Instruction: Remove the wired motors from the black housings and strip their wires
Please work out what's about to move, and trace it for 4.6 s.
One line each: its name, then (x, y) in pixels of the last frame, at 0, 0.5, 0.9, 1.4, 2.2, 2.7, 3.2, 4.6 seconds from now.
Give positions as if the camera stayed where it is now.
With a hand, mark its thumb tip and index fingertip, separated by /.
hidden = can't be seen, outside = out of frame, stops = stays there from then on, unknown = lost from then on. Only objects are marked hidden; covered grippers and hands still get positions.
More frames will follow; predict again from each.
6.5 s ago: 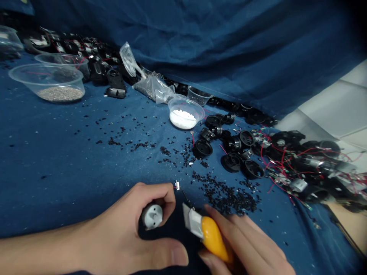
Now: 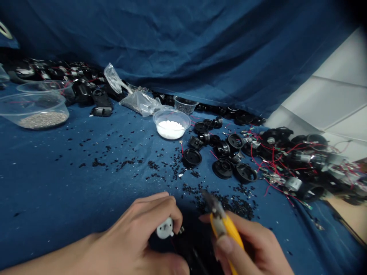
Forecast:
small silver motor with white end: (165, 228) (165, 223) (164, 223) (164, 220) (167, 215) (167, 203) (166, 214) (166, 220)
yellow utility knife: (226, 231) (236, 231) (235, 235) (230, 234) (228, 230) (235, 226) (207, 232) (200, 236)
left hand: outside/(173, 237) (177, 227)/(174, 232) (177, 227)/(174, 232) (177, 224)/(174, 231) (177, 218)/(176, 218) (175, 207)/(178, 204) (174, 217)/(174, 224) (171, 220)/(176, 228)
right hand: (212, 241)/(204, 222) (230, 210)/(208, 213) (225, 217)/(209, 220) (218, 214)/(216, 243) (210, 209)/(209, 234) (221, 215)/(221, 236) (203, 247)/(198, 233) (193, 251)/(191, 233)

